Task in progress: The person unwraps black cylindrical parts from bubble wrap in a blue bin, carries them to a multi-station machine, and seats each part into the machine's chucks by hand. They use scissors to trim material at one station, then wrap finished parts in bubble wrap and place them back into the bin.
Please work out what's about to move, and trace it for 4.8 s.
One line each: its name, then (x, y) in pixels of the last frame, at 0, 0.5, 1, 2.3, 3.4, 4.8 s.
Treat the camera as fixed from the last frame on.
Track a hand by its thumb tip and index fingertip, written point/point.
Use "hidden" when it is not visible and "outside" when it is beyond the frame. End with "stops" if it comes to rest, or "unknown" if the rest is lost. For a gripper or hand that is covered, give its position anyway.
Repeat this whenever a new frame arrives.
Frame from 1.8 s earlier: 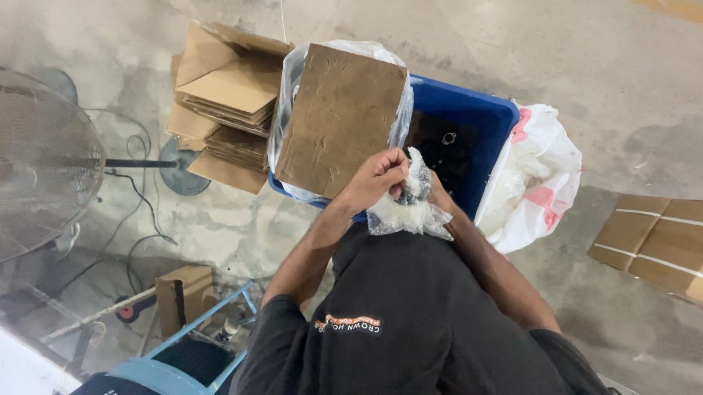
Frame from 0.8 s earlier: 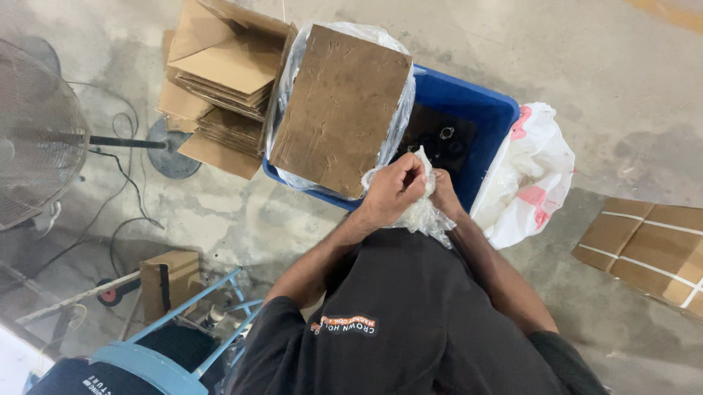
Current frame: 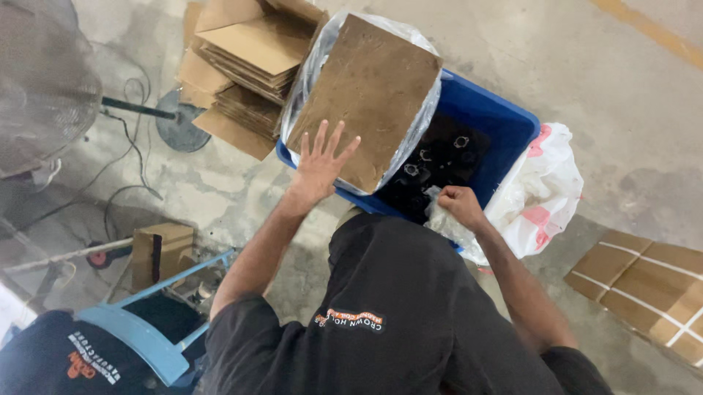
crumpled clear plastic wrap: (448, 222) (466, 186) (470, 197) hidden hidden hidden
brown cardboard sheet: (365, 101) (342, 48) (244, 47) (253, 57) stops
left hand: (332, 175)/(359, 137) (260, 131)/(264, 104) (234, 63)/(197, 46) (437, 229)/(450, 226) (431, 166)/(436, 154) (405, 226)/(412, 200)
right hand: (437, 200)/(437, 205) (476, 178)/(472, 180) (485, 183)/(482, 186) (459, 184)/(459, 173) (458, 148)/(454, 141) (443, 140)/(435, 142)

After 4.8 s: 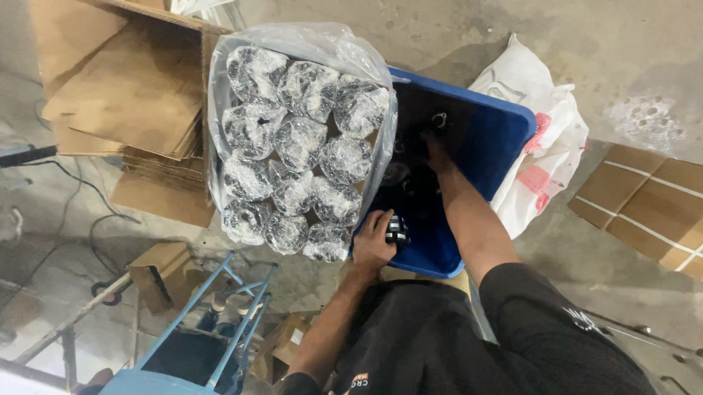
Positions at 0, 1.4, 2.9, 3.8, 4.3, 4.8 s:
left hand: (390, 238)/(391, 210) (477, 339)/(479, 326) outside outside outside outside
right hand: (413, 120)/(405, 120) outside outside outside outside outside

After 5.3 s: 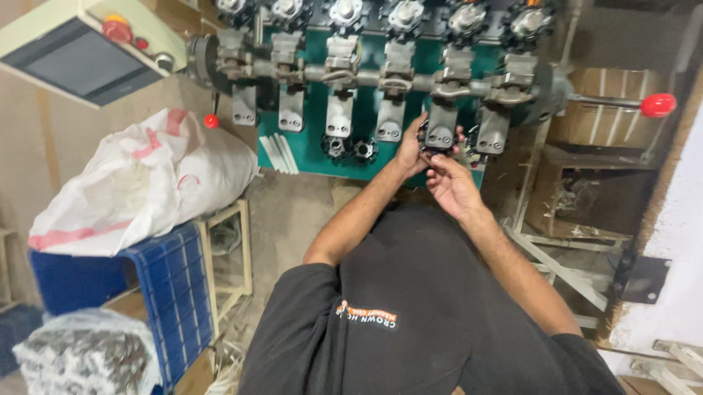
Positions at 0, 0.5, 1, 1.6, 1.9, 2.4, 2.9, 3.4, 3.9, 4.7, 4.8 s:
black stator core: (335, 147) (329, 148) (381, 138) stops
black stator core: (365, 150) (365, 150) (365, 150) (354, 148) (347, 149) (337, 136) stops
black stator core: hidden hidden hidden hidden hidden hidden hidden (367, 153) (293, 136) (297, 131) (297, 130)
left hand: (429, 104)/(467, 123) (350, 159)/(342, 128) (358, 113)/(397, 111) (362, 136)/(350, 110) (356, 160)/(336, 115) (320, 110)/(355, 113) (349, 117)/(362, 112) (390, 167)/(374, 133) (277, 117)/(300, 108) (295, 107)/(325, 115) (290, 107)/(321, 112)
right hand: (436, 157)/(429, 152) (375, 162)/(372, 160) (379, 143)/(376, 144) (385, 165)/(379, 160) (359, 160)/(349, 135) (342, 143)/(342, 142) (353, 176)/(347, 172) (373, 163)/(374, 156) (306, 138)/(302, 142) (312, 166)/(306, 162) (327, 181)/(324, 178)

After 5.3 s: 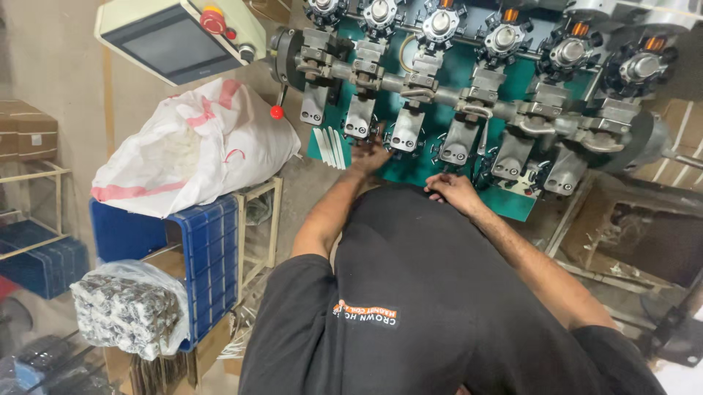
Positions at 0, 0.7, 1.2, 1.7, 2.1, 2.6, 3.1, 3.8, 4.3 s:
black stator core: hidden (306, 134) (302, 120) (307, 118) (308, 117) (324, 1) stops
short lever with red ball knob: (277, 112) (277, 112) (277, 112) (277, 112) (277, 112) (279, 93) (285, 100) (282, 105) (280, 106)
left hand: (398, 140)/(387, 127) (329, 128)/(333, 112) (317, 90)/(349, 100) (313, 91)/(342, 98) (313, 88)/(341, 94) (272, 64)/(284, 68) (268, 83)/(278, 81) (266, 80)/(276, 72) (267, 81)/(276, 72)
right hand: (425, 179)/(421, 179) (353, 146)/(346, 152) (322, 132)/(318, 130) (321, 127)/(320, 127) (330, 136)/(321, 135) outside (653, 177)/(672, 192) (574, 162)/(594, 147) (499, 178)/(524, 182)

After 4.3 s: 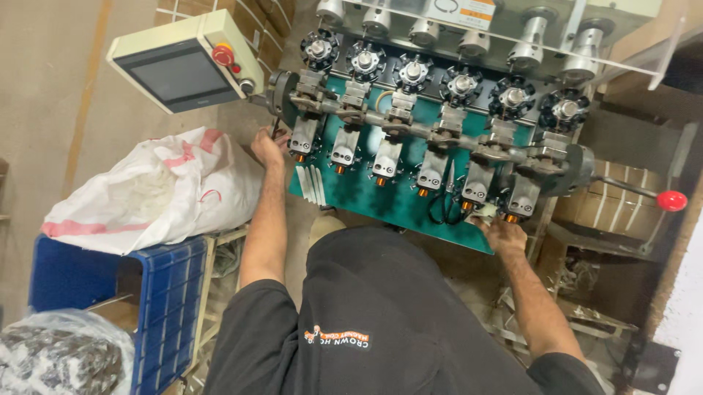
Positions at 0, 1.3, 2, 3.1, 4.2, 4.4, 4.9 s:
roll of masking tape: (388, 104) (317, 193) (340, 235) (329, 225) (330, 229) (333, 225) (324, 232)
left hand: (259, 118)/(268, 113) (318, 165)/(333, 187) (350, 202)/(348, 200) (348, 174)/(342, 160) (341, 205)/(335, 197) (339, 216)/(335, 213) (334, 185)/(327, 180)
right hand: (467, 214)/(489, 220) (311, 193)/(310, 191) (341, 210)/(345, 211) (336, 199)/(332, 199) (334, 206)/(330, 198) (326, 205)/(335, 195) (331, 205)/(327, 202)

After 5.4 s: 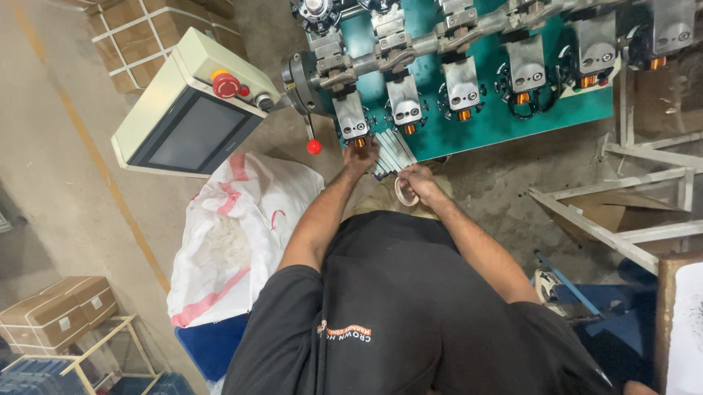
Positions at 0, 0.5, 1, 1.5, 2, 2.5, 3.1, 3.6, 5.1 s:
roll of masking tape: (405, 190) (413, 192) (440, 109) stops
black-handled scissors: (531, 100) (531, 100) (531, 100) (500, 133) (699, 103) outside outside outside outside
left hand: (385, 142)/(376, 143) (377, 132)/(370, 130) (308, 207)/(311, 217) (346, 163)/(351, 159) (487, 143)/(509, 142) outside outside outside outside
right hand: (390, 164)/(390, 166) (404, 169)/(400, 167) (457, 116)/(473, 107) (479, 125)/(485, 138) (699, 138)/outside outside outside outside outside

